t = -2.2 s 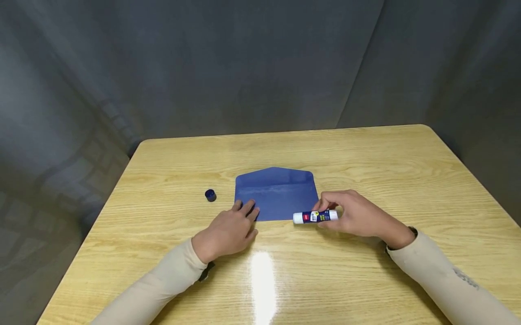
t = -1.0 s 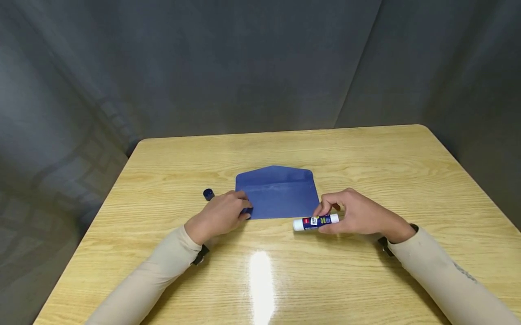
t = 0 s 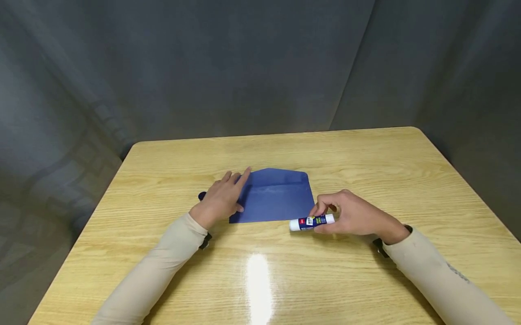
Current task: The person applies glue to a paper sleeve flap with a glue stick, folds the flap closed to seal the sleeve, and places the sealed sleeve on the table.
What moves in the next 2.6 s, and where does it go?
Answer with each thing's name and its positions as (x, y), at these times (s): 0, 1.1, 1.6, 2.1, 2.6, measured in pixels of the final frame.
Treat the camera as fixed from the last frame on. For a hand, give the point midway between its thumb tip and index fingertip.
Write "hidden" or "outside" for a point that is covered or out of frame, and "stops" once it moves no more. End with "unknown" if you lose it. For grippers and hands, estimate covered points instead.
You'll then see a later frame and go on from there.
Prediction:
left hand: (250, 190) (252, 202) stops
right hand: (324, 229) (323, 229) (319, 225) (312, 213) (311, 220)

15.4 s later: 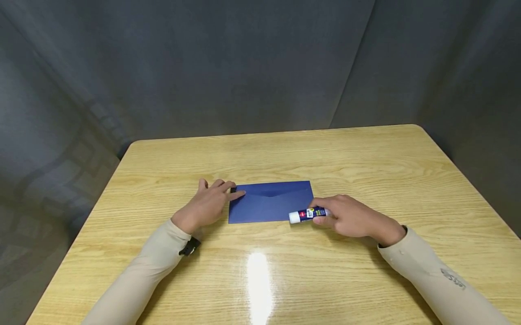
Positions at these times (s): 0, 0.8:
left hand: (235, 196) (254, 198)

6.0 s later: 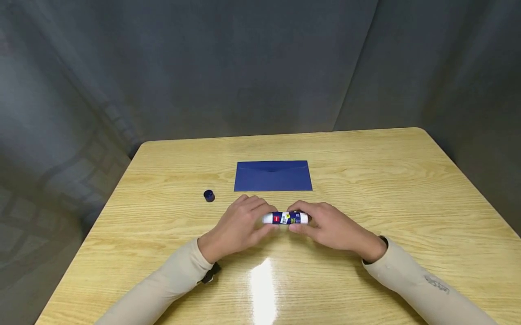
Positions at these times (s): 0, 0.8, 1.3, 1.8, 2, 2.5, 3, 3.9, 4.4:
right hand: (290, 224) (304, 212) stops

